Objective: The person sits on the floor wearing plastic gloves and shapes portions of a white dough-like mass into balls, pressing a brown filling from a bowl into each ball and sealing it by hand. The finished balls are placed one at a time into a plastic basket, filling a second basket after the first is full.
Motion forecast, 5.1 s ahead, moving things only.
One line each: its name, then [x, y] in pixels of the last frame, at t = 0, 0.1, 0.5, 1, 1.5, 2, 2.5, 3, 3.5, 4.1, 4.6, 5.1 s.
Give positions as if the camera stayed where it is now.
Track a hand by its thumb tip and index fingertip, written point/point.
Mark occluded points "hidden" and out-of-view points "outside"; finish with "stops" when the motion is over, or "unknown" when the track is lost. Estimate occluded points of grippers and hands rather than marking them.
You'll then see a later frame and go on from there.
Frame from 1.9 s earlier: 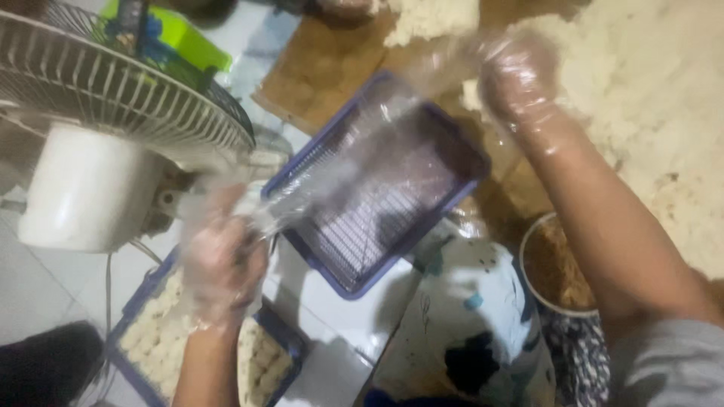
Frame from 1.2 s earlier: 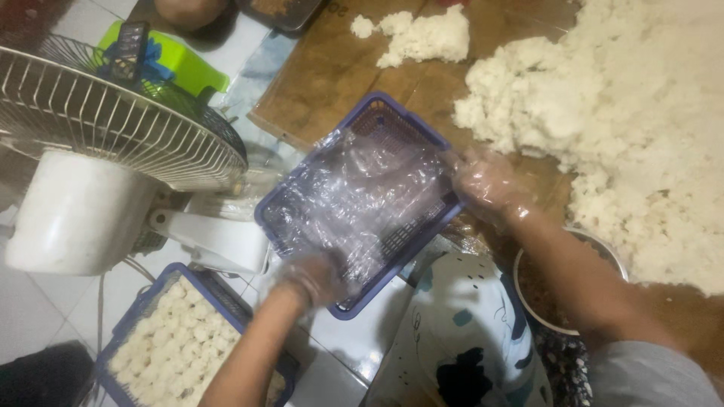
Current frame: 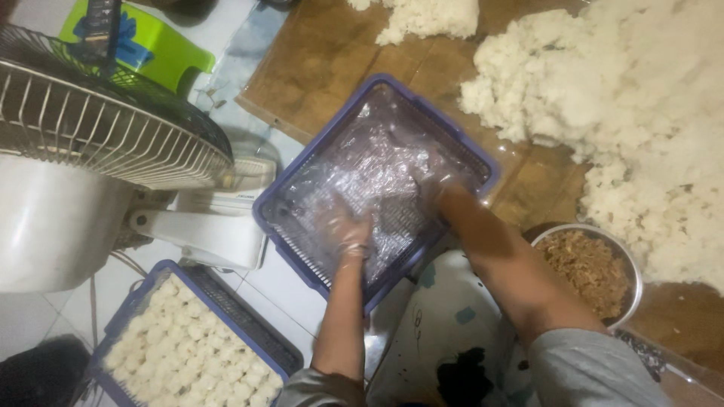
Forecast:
clear plastic sheet: [371, 187] [374, 184] [377, 181] [375, 195] [384, 200] [384, 199] [379, 203] [382, 201] [391, 206] [402, 213] stops
left hand: [379, 208]/[338, 195] [359, 213]/[320, 208] [396, 213]/[370, 180] [410, 221]/[381, 197] [400, 216]/[366, 203] [361, 223]/[330, 203] [381, 225]/[349, 209] [384, 221]/[343, 209] [408, 236]/[379, 203] [429, 234]/[418, 230] [474, 216]/[445, 220] [615, 185]/[598, 178]
right hand: [428, 205]/[408, 164] [431, 208]/[411, 164] [431, 203]/[413, 168] [399, 161]/[388, 131] [426, 212]/[413, 188] [430, 211]/[420, 194] [387, 186]/[383, 176] [429, 204]/[428, 197] [433, 201]/[436, 200] [639, 288]/[648, 293] [645, 278]/[652, 280] [655, 261]/[661, 260]

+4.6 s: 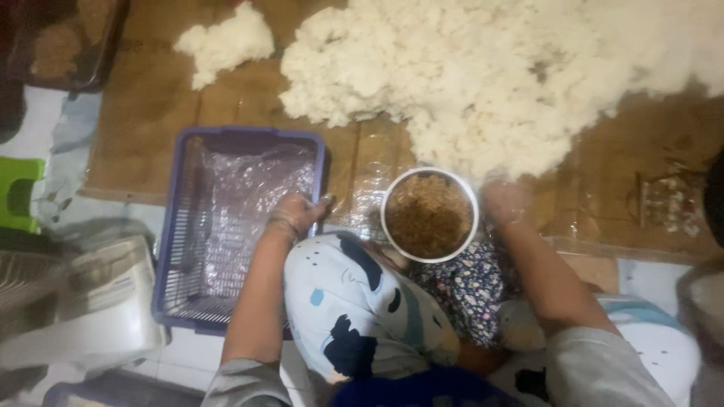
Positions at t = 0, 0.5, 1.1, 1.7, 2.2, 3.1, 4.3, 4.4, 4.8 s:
white dough ball: hidden [510, 170] [504, 161] [416, 185] [415, 176] [421, 179] [413, 179] [416, 178] [421, 183]
left hand: [333, 201]/[317, 215] [377, 132]/[376, 131] [404, 148]/[406, 146] [409, 152]/[439, 159] [415, 165]/[415, 161] [419, 161]/[426, 156] [401, 145]/[422, 159] [406, 150]/[424, 162] [416, 155]/[427, 154]
right hand: [489, 189]/[496, 188] [492, 173]/[498, 170] [495, 159]/[494, 157] [423, 198]/[415, 174] [444, 207]/[444, 199] [448, 189]/[443, 183] [414, 186]/[405, 162] [417, 189]/[408, 170] [430, 177]/[426, 161]

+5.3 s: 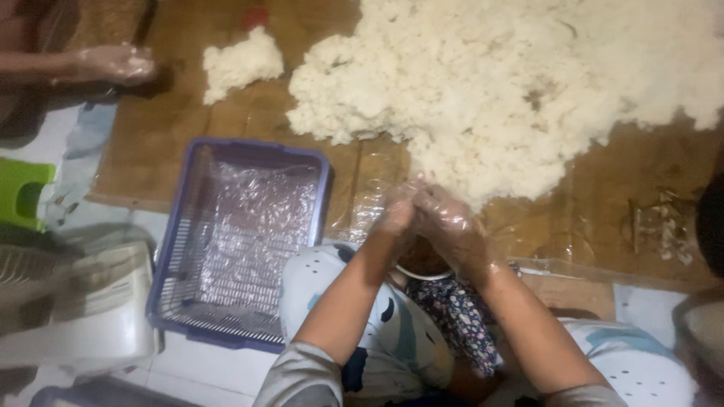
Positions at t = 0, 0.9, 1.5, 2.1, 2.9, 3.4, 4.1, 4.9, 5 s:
white dough ball: [414, 203] [348, 173] [312, 180] stops
white dough ball: hidden hidden hidden [505, 186] [500, 174] [415, 206] [418, 191] [420, 191] [424, 191]
left hand: [420, 175]/[433, 184] [360, 167]/[368, 157] [309, 182]/[314, 190] [330, 150]/[319, 160] [408, 170]/[411, 171] [410, 169]/[433, 178] [422, 181]/[425, 171] [416, 175]/[426, 169] [422, 187]/[429, 173]
right hand: [420, 207]/[411, 200] [416, 198]/[415, 202] [527, 216]/[531, 214] [491, 189]/[496, 188] [485, 164]/[493, 163] [428, 202]/[419, 188] [456, 223]/[452, 221] [444, 208]/[443, 211] [447, 224]/[449, 222]

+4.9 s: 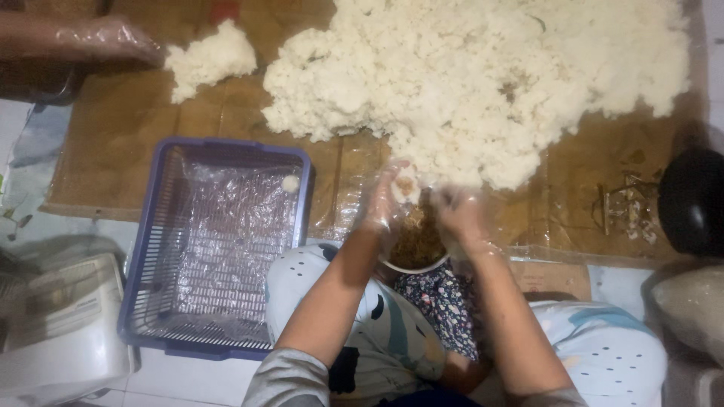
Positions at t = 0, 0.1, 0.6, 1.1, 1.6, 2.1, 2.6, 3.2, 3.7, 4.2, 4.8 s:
white dough ball: [405, 185] [408, 185] [411, 192] [402, 196] [409, 190] [407, 192] [416, 186] [294, 198] stops
white dough ball: hidden hidden hidden hidden hidden hidden hidden hidden [494, 172] [474, 171] [397, 185]
left hand: [401, 169]/[410, 163] [407, 181]/[413, 166] [406, 172]/[415, 167] [389, 166]/[403, 182] [401, 162]/[413, 182] [401, 167]/[406, 178] [420, 164]/[419, 174] [281, 207]/[275, 205] [312, 143]/[309, 141] [399, 167]/[397, 165] [384, 163]/[403, 173]
right hand: [429, 201]/[428, 204] [432, 217]/[434, 215] [437, 200]/[433, 206] [410, 194]/[403, 191] [418, 175]/[412, 183] [412, 190]/[402, 177] [471, 175]/[470, 167] [471, 196]/[483, 181] [480, 176]/[488, 171] [458, 199]/[464, 201] [419, 212]/[414, 187]

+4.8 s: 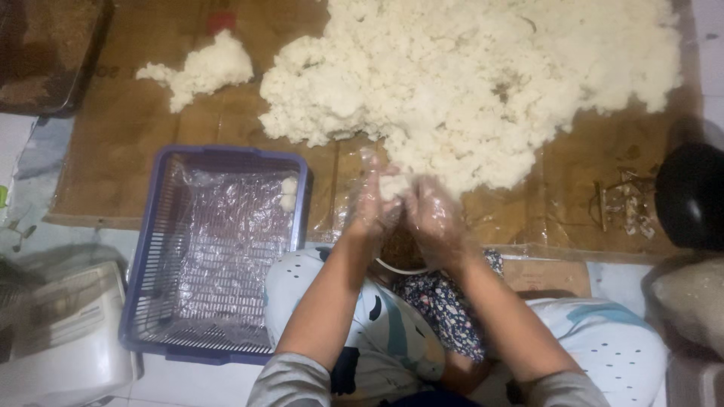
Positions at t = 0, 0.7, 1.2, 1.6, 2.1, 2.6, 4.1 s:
white dough ball: [393, 187] [403, 200] [406, 195] [401, 200] [400, 180] [403, 191] [286, 220]
left hand: [379, 165]/[398, 174] [407, 180]/[417, 179] [394, 177]/[409, 181] [393, 176]/[401, 185] [390, 168]/[403, 178] [408, 181]/[411, 183] [401, 162]/[400, 157]
right hand: [414, 212]/[408, 188] [410, 187]/[406, 188] [419, 193]/[411, 186] [390, 209]/[388, 200] [410, 186]/[399, 176] [432, 192]/[426, 191] [487, 191]/[490, 185]

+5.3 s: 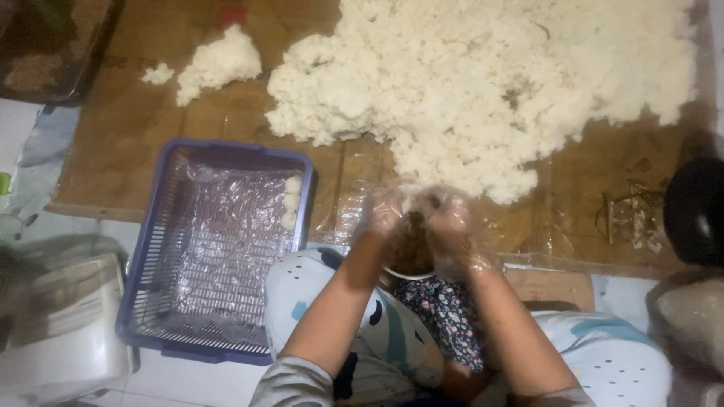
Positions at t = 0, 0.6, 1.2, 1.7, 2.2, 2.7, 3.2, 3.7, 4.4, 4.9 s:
white dough ball: [408, 197] [407, 200] [407, 200] [399, 199] [248, 186] [281, 233] [286, 238] stops
white dough ball: hidden hidden hidden hidden hidden [499, 181] [483, 188] [403, 204] [409, 205] [404, 197]
left hand: [409, 190]/[410, 181] [393, 175]/[412, 178] [399, 174]/[403, 199] [405, 199]/[411, 185] [267, 175]/[270, 174] [283, 212]/[281, 221] [414, 184]/[419, 167] [402, 182]/[409, 190] [417, 200]/[422, 188] [403, 186]/[413, 177]
right hand: [421, 203]/[418, 207] [422, 199]/[414, 194] [415, 189]/[412, 188] [467, 175]/[468, 173] [515, 191]/[525, 192] [485, 179]/[498, 175] [469, 193]/[472, 192] [399, 210]/[401, 194] [425, 207]/[416, 205] [430, 204]/[434, 226]

